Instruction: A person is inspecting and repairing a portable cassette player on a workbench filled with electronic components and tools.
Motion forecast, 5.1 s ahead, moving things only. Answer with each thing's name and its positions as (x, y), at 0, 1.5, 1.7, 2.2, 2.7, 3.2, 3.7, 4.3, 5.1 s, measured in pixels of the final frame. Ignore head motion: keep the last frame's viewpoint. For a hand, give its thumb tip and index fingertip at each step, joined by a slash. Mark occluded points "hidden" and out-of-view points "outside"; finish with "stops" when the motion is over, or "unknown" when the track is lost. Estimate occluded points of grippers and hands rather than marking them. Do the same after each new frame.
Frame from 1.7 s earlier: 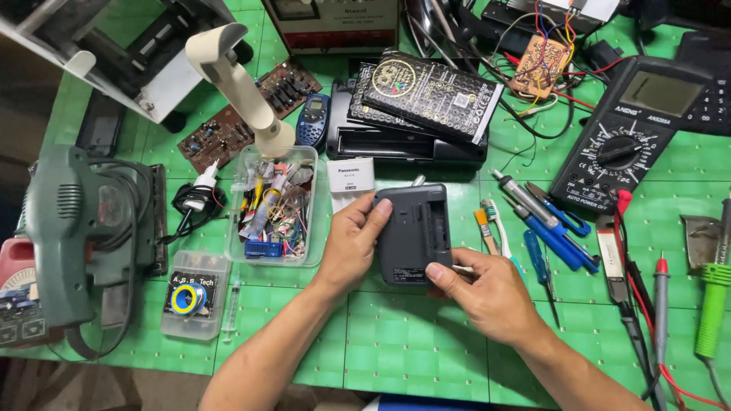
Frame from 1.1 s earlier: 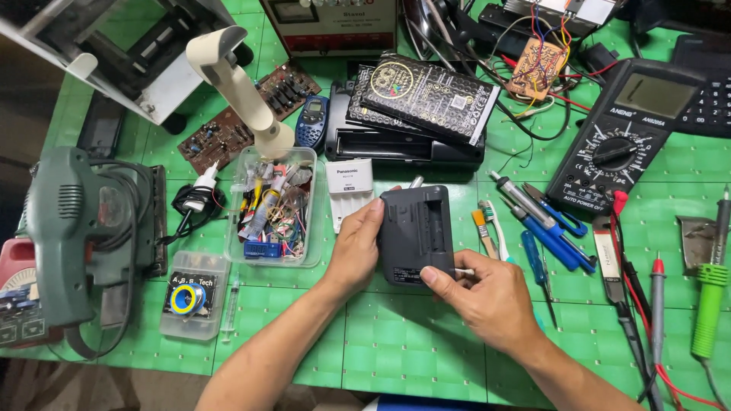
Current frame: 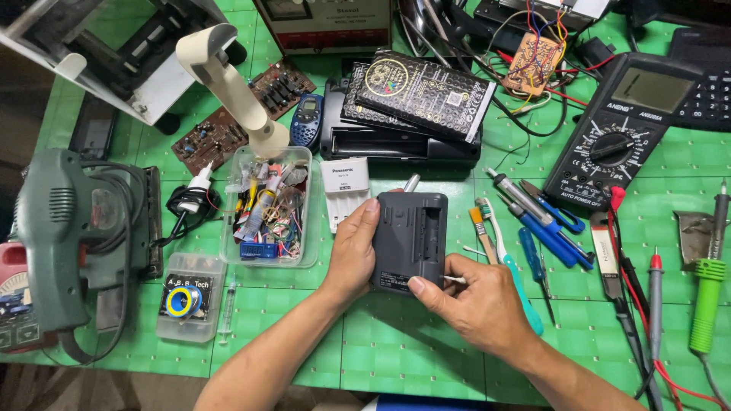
grey and silver portable cassette player: (409, 243) (391, 225) (391, 225) (401, 238) (415, 258) (418, 309) (423, 305) (424, 300) (408, 252)
white and teal toothbrush: (508, 265) (508, 265) (508, 265) (512, 246) (528, 226) (471, 247) (468, 239) (476, 240) (536, 266)
white cotton swab: (456, 280) (478, 259) (483, 252) stops
left hand: (375, 202)/(401, 194) (354, 196)/(371, 188) (356, 196)/(372, 189) (366, 203)/(384, 194) (392, 219)/(413, 206) (416, 257)/(442, 255) (416, 255)/(443, 249) (415, 254)/(441, 247) (394, 217)/(413, 211)
right hand: (415, 283)/(450, 301) (472, 260)/(490, 268) (492, 247)/(512, 243) (513, 245)/(528, 244) (544, 224)/(534, 214) (489, 240)/(483, 232) (487, 238)/(480, 233) (481, 237)/(482, 231) (530, 259)/(553, 263)

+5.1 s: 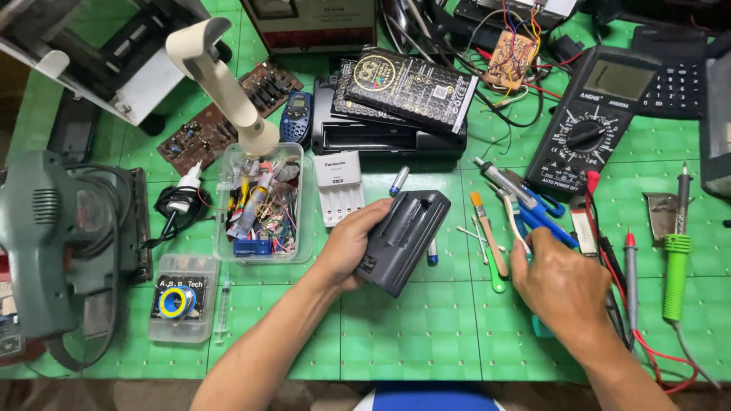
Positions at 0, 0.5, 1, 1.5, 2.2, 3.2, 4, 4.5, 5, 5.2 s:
grey and silver portable cassette player: (402, 242) (391, 222) (419, 233) (410, 229) (405, 232) (421, 224) (416, 221) (415, 231) (412, 237) (411, 238)
white and teal toothbrush: (524, 247) (497, 232) stops
left hand: (387, 209)/(405, 203) (379, 202)/(403, 213) (380, 216)/(430, 211) (377, 208)/(437, 211) (378, 217)/(419, 216) (377, 209)/(398, 195) (436, 270)/(371, 161) (425, 279)/(403, 187) (429, 296)/(420, 189) (428, 283)/(420, 188)
right hand: (517, 246)/(538, 248) (406, 311)/(455, 182) (414, 290)/(463, 183) (403, 293)/(467, 184) (400, 318)/(393, 247) (444, 237)/(440, 194) (456, 239)/(442, 196) (449, 248)/(441, 203) (439, 248)/(427, 206) (436, 251)/(421, 212)

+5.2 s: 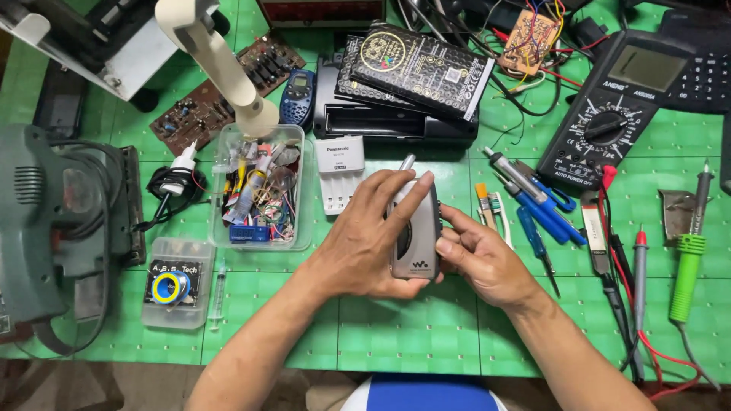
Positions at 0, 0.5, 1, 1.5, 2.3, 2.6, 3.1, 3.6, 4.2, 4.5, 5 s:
grey and silver portable cassette player: (415, 231) (415, 230) (417, 228) (414, 230) (427, 235) (432, 234) (432, 235) (432, 236) (428, 235) (427, 235) (433, 239)
left hand: (431, 278)/(427, 179) (426, 278)/(416, 177) (434, 285)/(399, 172) (436, 285)/(407, 191) (435, 296)/(412, 188) (438, 285)/(414, 195) (442, 288)/(416, 201) (442, 289)/(416, 209) (441, 287)/(409, 203) (440, 287)/(410, 203) (441, 289)/(421, 212)
right hand: (440, 245)/(425, 203) (441, 243)/(426, 203) (447, 238)/(457, 181) (445, 236)/(411, 242) (434, 246)/(424, 266) (442, 247)/(428, 258) (448, 249)/(424, 236) (455, 256)/(427, 239) (454, 284)/(424, 263) (453, 284)/(418, 263) (448, 272)/(430, 270)

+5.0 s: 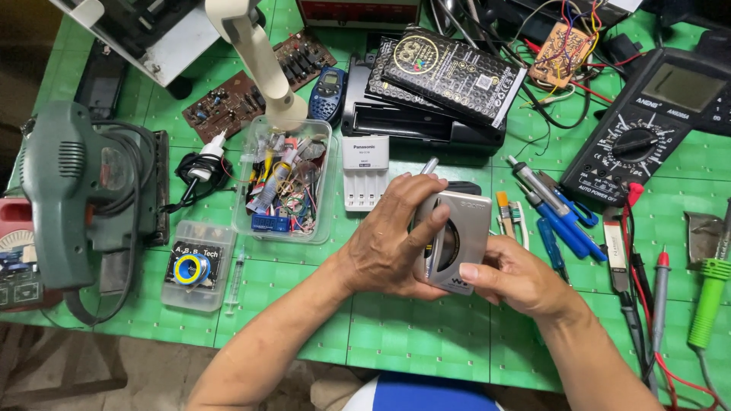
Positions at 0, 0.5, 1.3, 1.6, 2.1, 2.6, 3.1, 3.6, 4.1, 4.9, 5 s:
grey and silver portable cassette player: (456, 240) (458, 242) (461, 244) (442, 227) (444, 241) (435, 218) (441, 219) (450, 218) (452, 213) stops
left hand: (461, 290)/(451, 210) (460, 293)/(457, 214) (464, 297)/(454, 206) (448, 287)/(403, 150) (418, 272)/(410, 141) (445, 242)/(387, 143) (455, 231)/(390, 166) (460, 239)/(398, 174) (435, 213)/(398, 185) (471, 280)/(381, 144) (470, 278)/(383, 149)
right hand: (467, 275)/(448, 272) (477, 246)/(475, 276) (502, 225)/(472, 251) (502, 241)/(472, 234) (484, 228)/(439, 217) (493, 220)/(466, 192) (476, 227)/(471, 192) (498, 217)/(481, 184) (509, 205)/(482, 183) (486, 246)/(484, 187) (484, 250)/(486, 189)

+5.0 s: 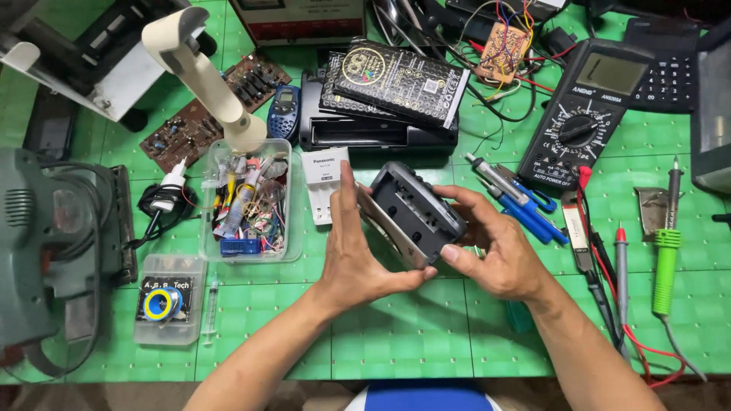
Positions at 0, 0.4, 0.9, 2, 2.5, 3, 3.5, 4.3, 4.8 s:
grey and silver portable cassette player: (411, 215) (414, 218) (412, 217) (408, 232) (407, 230) (410, 229) (405, 216) (397, 211) (398, 210)
left hand: (434, 277)/(334, 162) (438, 275)/(343, 173) (434, 272)/(346, 175) (419, 246)/(352, 175) (426, 250)/(341, 163) (419, 255)/(350, 168) (427, 273)/(344, 177) (425, 271)/(345, 190) (427, 263)/(341, 188)
right hand: (446, 248)/(442, 189) (441, 233)/(442, 190) (441, 224)/(440, 191) (444, 204)/(420, 195) (449, 205)/(422, 194) (453, 209)/(429, 193) (450, 226)/(432, 187) (417, 225)/(393, 202) (424, 229)/(388, 200)

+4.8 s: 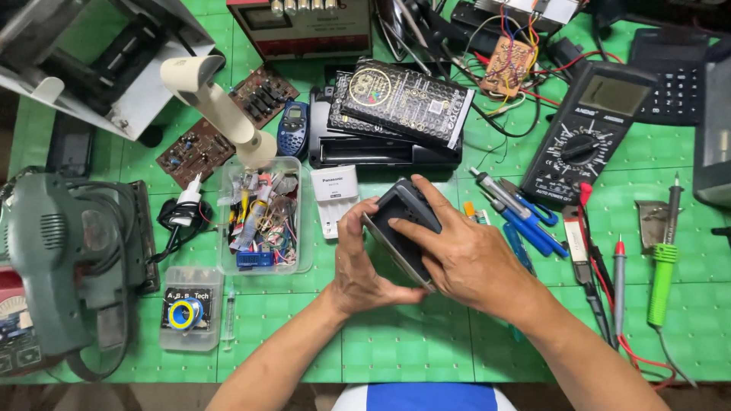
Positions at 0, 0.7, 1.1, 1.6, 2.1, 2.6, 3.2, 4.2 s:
left hand: (432, 279)/(350, 218) (423, 270)/(341, 210) (429, 280)/(345, 226) (430, 281)/(349, 216) (427, 279)/(334, 222) (429, 273)/(336, 210) (429, 272)/(331, 204) (422, 276)/(328, 211)
right hand: (429, 248)/(395, 222) (433, 258)/(406, 239) (416, 254)/(391, 221) (429, 254)/(390, 219) (427, 262)/(401, 246) (403, 245)/(383, 217) (410, 239)/(402, 228) (423, 260)/(396, 237)

